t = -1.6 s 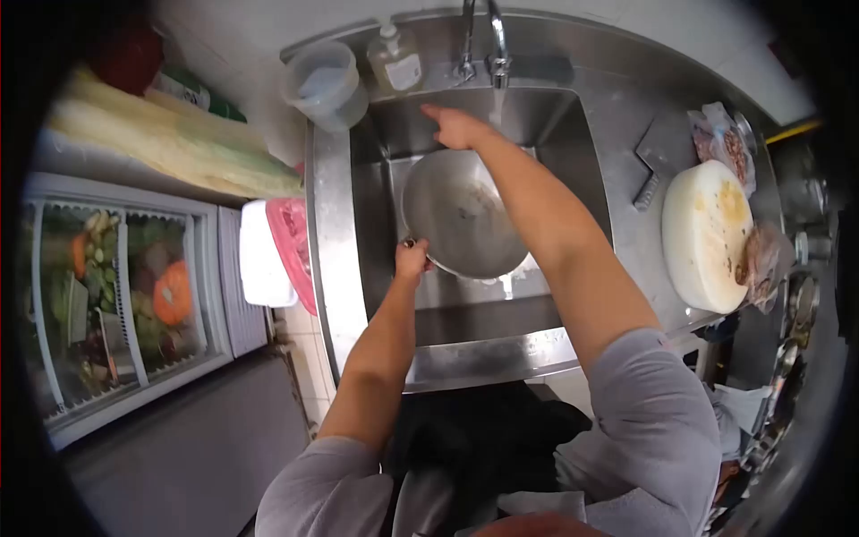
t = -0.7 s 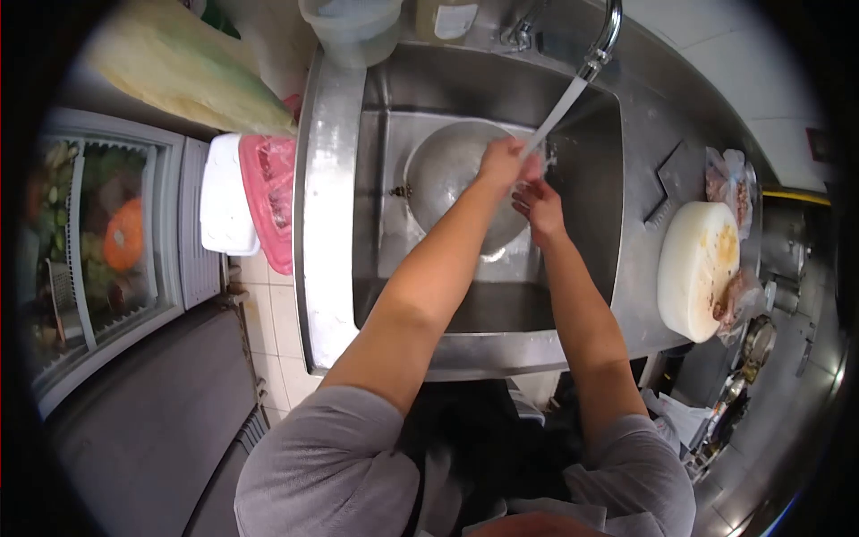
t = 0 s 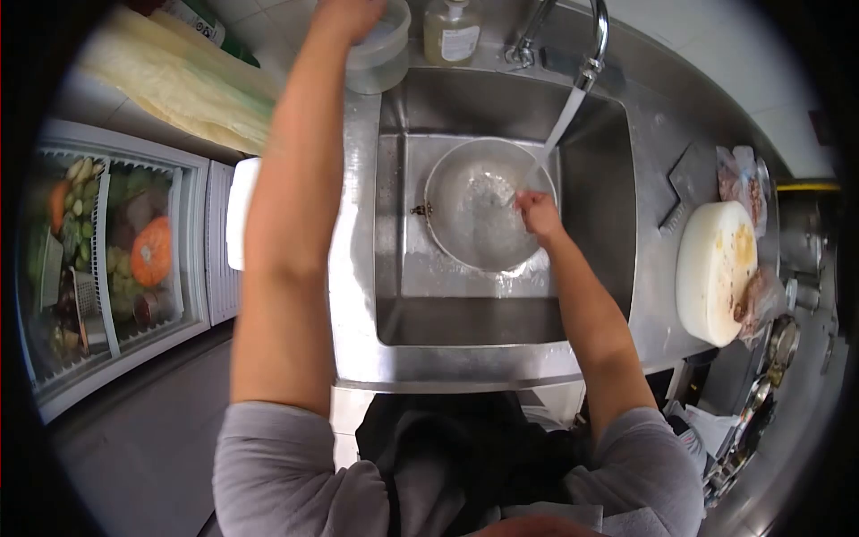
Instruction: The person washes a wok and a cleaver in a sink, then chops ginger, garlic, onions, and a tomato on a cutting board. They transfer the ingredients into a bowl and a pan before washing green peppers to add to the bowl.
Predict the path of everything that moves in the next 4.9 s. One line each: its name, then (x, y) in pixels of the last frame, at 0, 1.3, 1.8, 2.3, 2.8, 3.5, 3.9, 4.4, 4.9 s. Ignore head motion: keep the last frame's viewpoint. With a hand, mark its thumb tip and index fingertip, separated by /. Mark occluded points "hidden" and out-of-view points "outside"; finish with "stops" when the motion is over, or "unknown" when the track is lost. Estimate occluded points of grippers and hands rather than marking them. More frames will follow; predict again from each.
large metal wok: (490, 204) (490, 208) (494, 206) (491, 210) (492, 211) (492, 217) (501, 210) (515, 217) (520, 224)
blue scouring sponge: hidden (469, 246) (451, 204) (455, 222) (447, 212) (514, 230) (463, 252) (386, 19) (363, 31)
left hand: (374, 4)/(358, 3) (434, 221)/(414, 217) (445, 218)/(435, 197) (437, 223)/(431, 202) (439, 223)/(434, 203) (438, 206)/(432, 204) (445, 214)/(439, 211) (499, 175)/(488, 152) (511, 167)/(510, 146)
right hand: (515, 198)/(514, 208) (478, 259)/(476, 244) (459, 227)/(454, 204) (464, 244)/(462, 225) (455, 231)/(450, 209) (516, 235)/(511, 227) (469, 257)/(468, 247) (478, 49)/(468, 37) (505, 211)/(501, 200)

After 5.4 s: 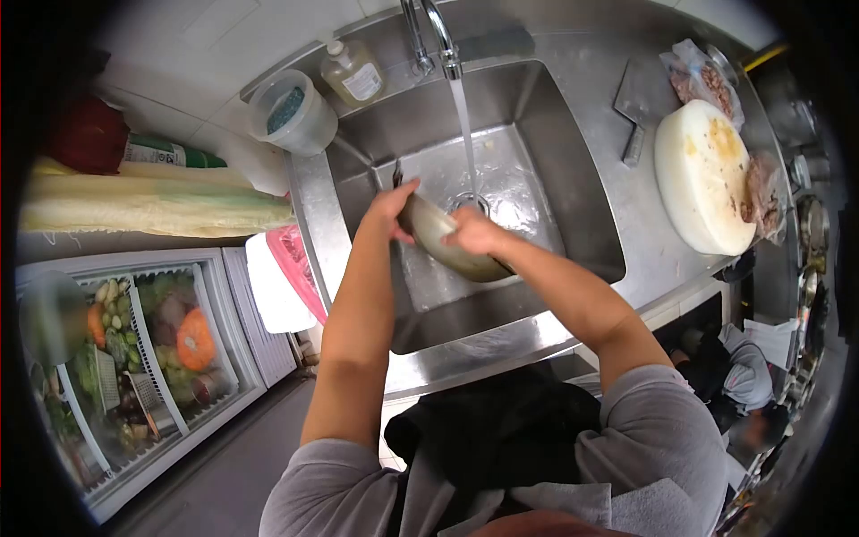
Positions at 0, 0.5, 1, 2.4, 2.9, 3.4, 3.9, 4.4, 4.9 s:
large metal wok: (454, 239) (468, 198) (455, 198) (424, 208) (433, 199) (482, 214) (483, 181) (436, 192) (481, 215)
left hand: (417, 177)/(405, 198) (441, 270)/(435, 245) (439, 271)/(431, 244) (426, 273)/(408, 249) (416, 265)/(403, 238) (408, 214)/(424, 224) (488, 88)/(485, 99) (442, 175)/(427, 187) (438, 273)/(428, 251)
right hand: (442, 241)/(442, 236) (518, 206)/(511, 179) (472, 264)/(446, 249) (503, 192)/(482, 177) (432, 277)/(409, 255) (498, 198)/(502, 194) (483, 174)/(485, 169) (447, 211)/(447, 199) (441, 121)/(440, 125)

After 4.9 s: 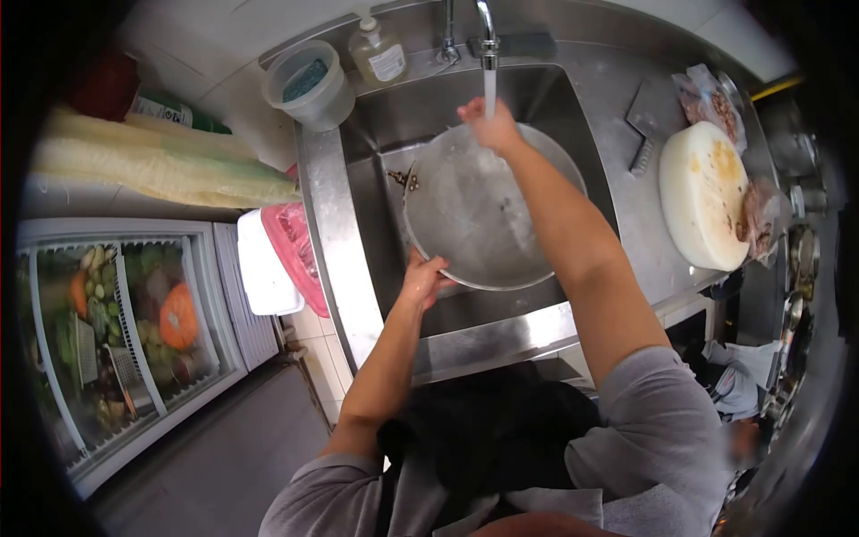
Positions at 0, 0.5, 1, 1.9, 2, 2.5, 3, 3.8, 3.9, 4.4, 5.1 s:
large metal wok: (491, 208) (501, 205) (482, 201) (480, 207) (471, 207) (491, 217) (460, 216) (659, 385) (692, 425) (671, 529) outside
left hand: (444, 262)/(434, 239) (474, 269)/(471, 250) (460, 272)/(447, 242) (463, 270)/(440, 239) (455, 271)/(434, 243) (467, 276)/(466, 259) (420, 270)/(395, 227) (583, 454)/(757, 327) outside/(809, 389) unknown
right hand: (463, 110)/(461, 115) (515, 158)/(509, 128) (527, 202)/(514, 177) (434, 245)/(423, 224) (478, 280)/(462, 269) (439, 81)/(444, 76) (533, 175)/(544, 148) (570, 213)/(554, 195) (584, 228)/(567, 203) (620, 330)/(613, 307) (608, 479)/(614, 458)

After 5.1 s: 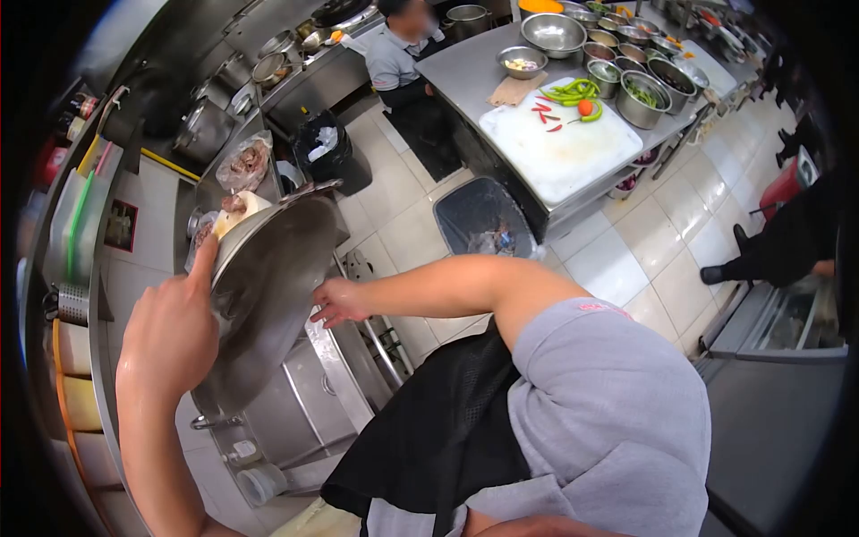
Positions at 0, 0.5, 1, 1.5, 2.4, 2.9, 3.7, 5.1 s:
large metal wok: (268, 302) (450, 178) (435, 171) (439, 129) (485, 136) (517, 122) (457, 90) (452, 90)
left hand: (190, 316)/(204, 241) (388, 162)/(419, 103) (361, 161)/(375, 141) (387, 154)/(392, 143) (427, 164)/(432, 151) (477, 163)/(479, 157) (449, 117)/(435, 114) (441, 125)/(435, 122)
right hand: (314, 302)/(308, 303) (467, 220)/(458, 218) (505, 158)/(509, 154) (586, 190)/(592, 185) (597, 245)/(598, 238) (672, 297)/(669, 289) (654, 230)/(645, 212) (548, 79)/(548, 67)

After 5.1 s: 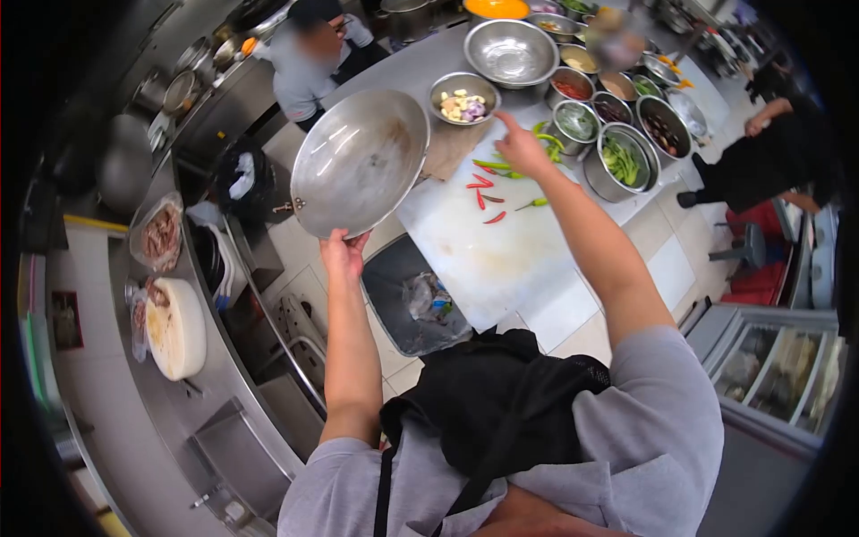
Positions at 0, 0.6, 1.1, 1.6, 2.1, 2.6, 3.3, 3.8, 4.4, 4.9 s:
large metal wok: (360, 162) (366, 154) (425, 120) stops
steel cleaver: (188, 385) (188, 385) (188, 385) (188, 394) (187, 402) (187, 408) (237, 480) (239, 485) (240, 477) (226, 473)
small steel bowl of garlic and onion: (464, 99) (509, 108) (527, 242) (496, 248) (497, 219) stops
left hand: (345, 229)/(340, 216) (362, 210)/(338, 201) (378, 190)/(370, 190) (333, 405)/(326, 400) (205, 399)/(205, 405) (202, 412)/(207, 414) (228, 490)/(231, 488) (222, 469)/(217, 467) (236, 477)/(233, 470) (234, 484)/(235, 488)
right hand: (493, 150)/(496, 124) (527, 143)/(527, 140) (548, 283)/(550, 275) (526, 291)/(522, 278) (415, 327)/(404, 300) (204, 419)/(200, 403) (245, 477)/(244, 474) (243, 479)/(242, 477) (241, 459)/(239, 465) (226, 456)/(229, 466)

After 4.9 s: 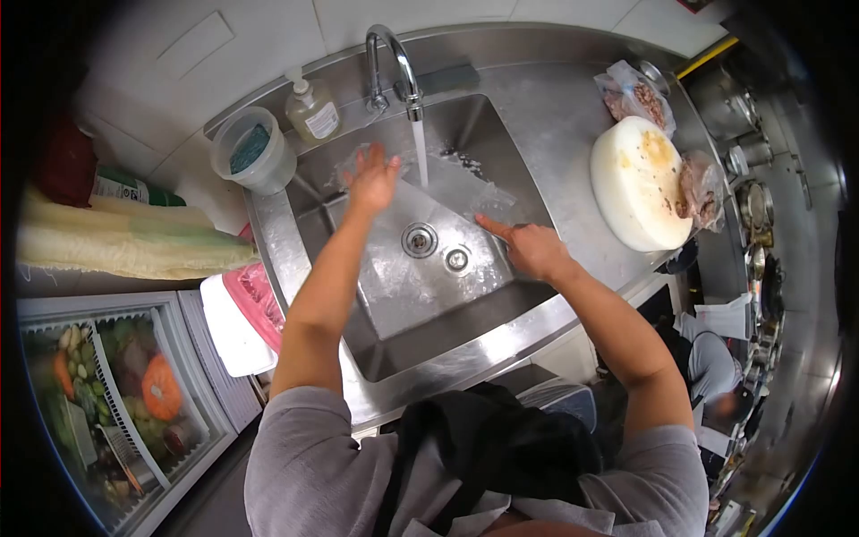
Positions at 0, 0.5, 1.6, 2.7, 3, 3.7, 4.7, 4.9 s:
steel cleaver: (454, 188) (460, 204) hidden outside outside outside outside outside
left hand: (398, 160)/(377, 144) (450, 162)/(436, 138) unknown

